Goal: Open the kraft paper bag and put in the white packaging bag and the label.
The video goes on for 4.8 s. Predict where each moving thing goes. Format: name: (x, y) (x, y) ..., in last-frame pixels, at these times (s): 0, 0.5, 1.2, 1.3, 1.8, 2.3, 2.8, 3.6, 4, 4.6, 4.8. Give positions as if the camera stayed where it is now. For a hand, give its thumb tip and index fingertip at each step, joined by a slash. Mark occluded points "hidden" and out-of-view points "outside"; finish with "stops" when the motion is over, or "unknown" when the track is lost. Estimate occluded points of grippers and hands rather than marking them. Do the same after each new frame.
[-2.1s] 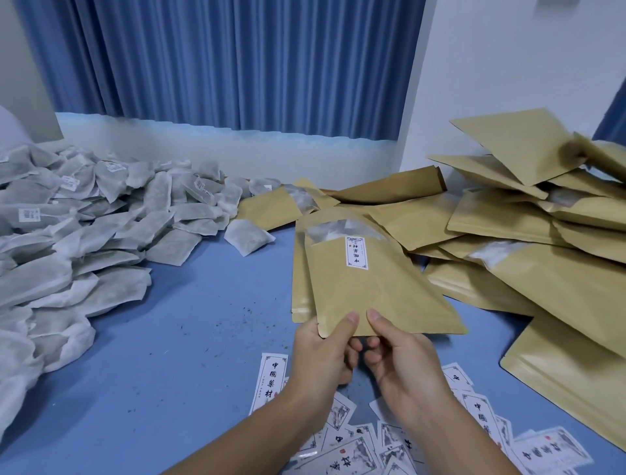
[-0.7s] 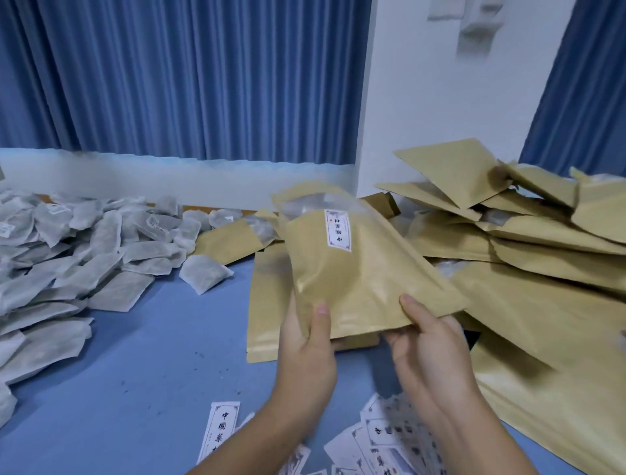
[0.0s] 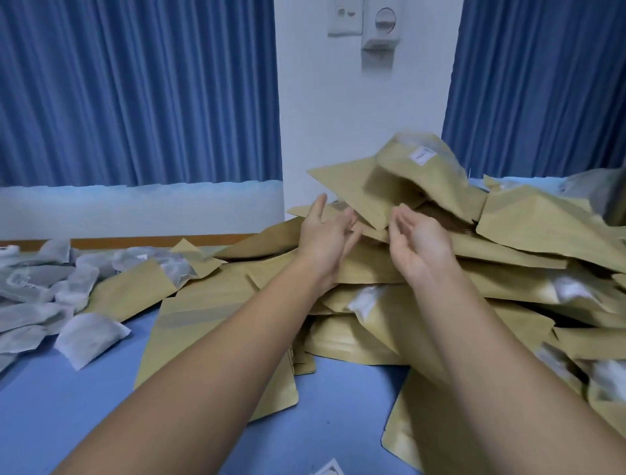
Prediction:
kraft paper bag with window: (201, 321) (222, 333) (208, 341) (207, 336) (215, 350) (219, 349) (208, 335) (187, 301) (199, 329) (200, 330) (189, 323)
white printed label: hidden hidden outside outside outside outside outside outside outside outside (131, 419)
left hand: (352, 217)/(330, 200) (231, 441)/(229, 359) (129, 394)/(102, 437) (139, 395)/(136, 430) (164, 398)/(165, 423) (155, 427)/(157, 437) (139, 431)/(123, 447) (129, 325)/(145, 313) (201, 472)/(201, 457) outside (148, 404)/(152, 417)
right hand: (397, 209)/(394, 208) (241, 372)/(229, 352) (192, 375)/(168, 391) (176, 399)/(175, 420) (162, 421)/(160, 443) (169, 423)/(180, 447) (194, 387)/(207, 405) (195, 352)/(159, 305) (222, 359)/(191, 318) (229, 363)/(199, 328) (215, 367)/(187, 336)

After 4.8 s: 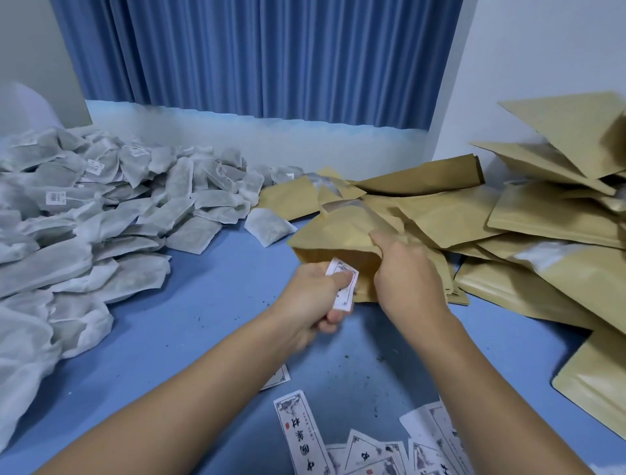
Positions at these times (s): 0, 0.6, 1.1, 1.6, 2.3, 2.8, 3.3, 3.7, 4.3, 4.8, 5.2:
kraft paper bag with window: (344, 235) (345, 216) (336, 209) (314, 196) (327, 212) (317, 208) (327, 215) (330, 210) (323, 212) (329, 218) (343, 208)
white printed label: (341, 284) (352, 214) (347, 204) hidden hidden hidden hidden hidden hidden hidden hidden
white herb sachet: (268, 225) (268, 225) (279, 219) hidden hidden hidden hidden hidden hidden hidden hidden
white herb sachet: (193, 234) (193, 234) (193, 234) (193, 234) (241, 225) hidden hidden hidden hidden hidden hidden
white herb sachet: (218, 200) (218, 200) (218, 200) (218, 200) (218, 200) (218, 200) (222, 203) (246, 221) hidden hidden hidden
white herb sachet: (219, 214) (219, 214) (219, 214) (219, 214) (219, 214) (219, 214) (248, 214) (268, 225) (252, 231) (272, 233) (323, 242)
left hand: (348, 279)/(353, 289) (312, 197)/(309, 219) (276, 229)/(270, 230) (343, 209)/(347, 209) (241, 232)/(237, 230) (342, 227)/(343, 224) (250, 218)/(239, 205) (270, 231)/(266, 234) (355, 221)/(355, 232) (272, 236)/(266, 231) (323, 239)/(331, 225)
right hand: (400, 268)/(373, 238) (391, 215)/(368, 200) (381, 211)/(364, 200) (362, 210)/(345, 201) (373, 216)/(357, 206) (359, 221)/(346, 212) (369, 219)/(357, 204) (372, 217)/(358, 203) (365, 221)/(358, 215) (341, 215)/(358, 214) (372, 220)/(374, 211)

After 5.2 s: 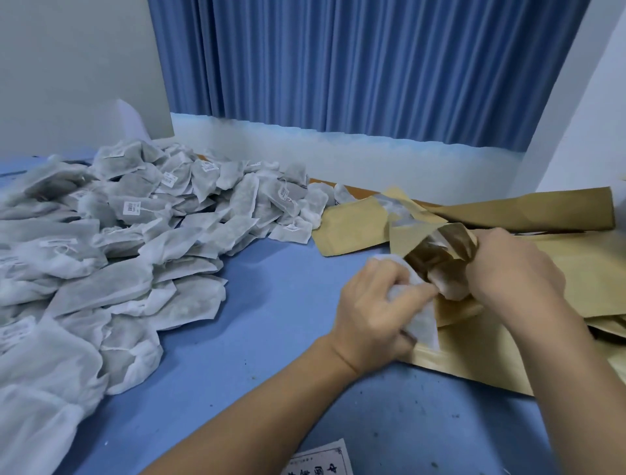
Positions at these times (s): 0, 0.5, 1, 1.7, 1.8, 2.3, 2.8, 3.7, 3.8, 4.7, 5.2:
kraft paper bag with window: (430, 250) (395, 242) (357, 264) (337, 265) (356, 263) (372, 246) (423, 264) (474, 344) (476, 345) (473, 358) (500, 370)
white herb sachet: (171, 244) (171, 244) (171, 244) (239, 244) (301, 266) (392, 284) hidden hidden hidden hidden hidden
left hand: (407, 291)/(423, 277) (417, 261)/(416, 271) (267, 264)/(272, 253) (258, 263)/(236, 274) (311, 284)/(285, 289) (397, 296)/(386, 310) (457, 288)/(465, 278) (404, 340)/(407, 345) (401, 340)/(404, 342) (504, 410)/(492, 417) (448, 371)/(495, 453)
right hand: (472, 270)/(473, 258) (446, 272)/(429, 255) (411, 282)/(395, 261) (391, 274)/(381, 254) (392, 273)/(382, 256) (430, 272)/(403, 233) (505, 280)/(476, 247) (553, 406)/(551, 419) (559, 411)/(562, 416) (542, 427)/(550, 443) (550, 420)/(540, 432)

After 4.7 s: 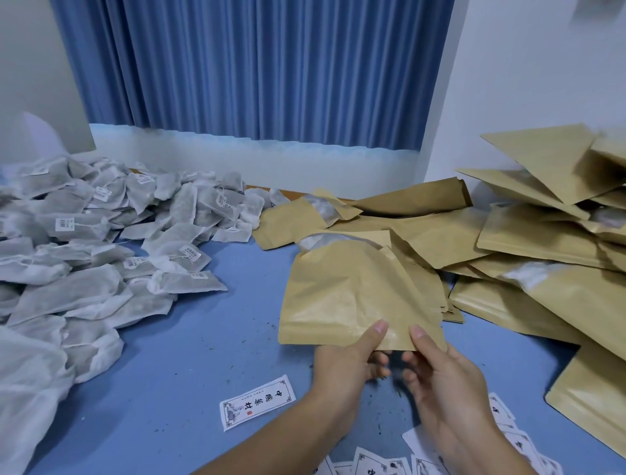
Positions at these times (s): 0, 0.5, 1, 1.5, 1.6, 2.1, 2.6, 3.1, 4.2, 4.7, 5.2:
kraft paper bag with window: (360, 292) (373, 293) (379, 289) (623, 135) outside outside outside outside hidden hidden hidden
kraft paper bag with window: (435, 292) (435, 292) (435, 292) (435, 292) (435, 292) (435, 292) (387, 269) (377, 262) (341, 256) (336, 253) (368, 242)
left hand: (385, 325)/(381, 334) (350, 307)/(381, 352) (349, 306)/(353, 290) (546, 168)/(542, 193) (555, 178)/(549, 191) (451, 241)/(469, 244) (376, 326)/(361, 294) (358, 302)/(346, 309) (362, 310)/(358, 331) (359, 291)/(360, 283) (393, 266)/(395, 249)
right hand: (407, 330)/(410, 337) (410, 324)/(405, 333) (413, 321)/(406, 320) (613, 206)/(596, 214) (624, 203)/(613, 210) (498, 239)/(496, 218) (384, 329)/(386, 300) (384, 282)/(386, 292) (382, 273)/(385, 279) (378, 280)/(372, 288) (417, 266)/(389, 224)

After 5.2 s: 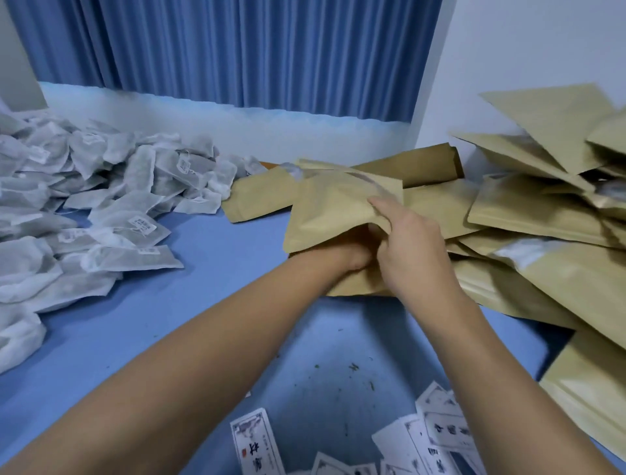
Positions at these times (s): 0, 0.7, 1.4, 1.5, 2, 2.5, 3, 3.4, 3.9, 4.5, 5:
kraft paper bag with window: (340, 211) (366, 241) (340, 231) (333, 230) (274, 219) (280, 213) (288, 208) (295, 202) (297, 212) (283, 202) (262, 208)
white herb sachet: (132, 259) (132, 259) (132, 259) (132, 259) (132, 259) (160, 253) (313, 230) (316, 225) (319, 218) hidden hidden
white herb sachet: (132, 229) (132, 229) (132, 229) (132, 229) (132, 229) (132, 229) (132, 229) (132, 229) (216, 230) hidden hidden
left hand: (373, 241)/(376, 222) (447, 411)/(417, 393) (347, 265)/(352, 261) (358, 257)/(360, 245) (262, 259)/(271, 262) (174, 272)/(178, 256) (287, 242)/(301, 233) (331, 223)/(335, 222) (201, 244)/(206, 243) (331, 222)/(331, 204) (185, 174)/(162, 144)
right hand: (398, 241)/(368, 192) (418, 258)/(382, 232) (385, 259)/(351, 226) (375, 253)/(346, 215) (313, 236)/(302, 232) (317, 223)/(313, 219) (327, 224)/(313, 219) (342, 211)/(326, 194) (342, 219)/(328, 207) (331, 214)/(305, 184) (324, 225)/(300, 189)

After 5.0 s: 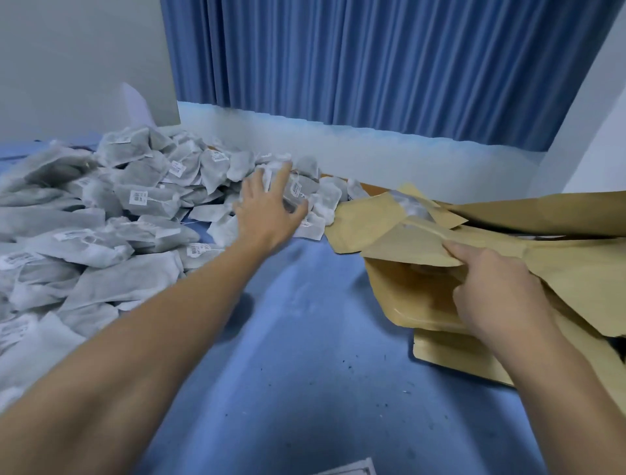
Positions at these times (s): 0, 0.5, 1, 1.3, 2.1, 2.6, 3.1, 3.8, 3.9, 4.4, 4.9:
kraft paper bag with window: (421, 266) (428, 269) (423, 266) (426, 269) (429, 260) (432, 250) (434, 262) (454, 246) (447, 264) (485, 270) (481, 337)
bunch of white herb sachets: (235, 215) (264, 206) (284, 243) (302, 271) (297, 279) stops
white herb sachet: hidden hidden (328, 276) (372, 345) (346, 337) (461, 309) hidden hidden hidden hidden hidden
white herb sachet: hidden hidden hidden (341, 272) (318, 279) (318, 279) (318, 279) (451, 289) (440, 292) hidden hidden
left hand: (305, 201)/(288, 169) (303, 217)/(276, 206) (325, 257)/(298, 240) (372, 300)/(340, 297) (456, 302)/(457, 300) (419, 341)/(427, 324) (476, 312)/(474, 303) (447, 318)/(470, 319) (460, 314)/(475, 303) (537, 353)/(539, 351) (436, 342)/(440, 337)
right hand: (476, 287)/(440, 235) (488, 286)/(441, 233) (478, 290)/(441, 242) (471, 282)/(444, 242) (488, 274)/(455, 240) (487, 279)/(460, 251) (500, 279)/(469, 249) (507, 282)/(481, 254) (515, 281)/(472, 246) (570, 291)/(545, 238) (487, 446)/(455, 397)

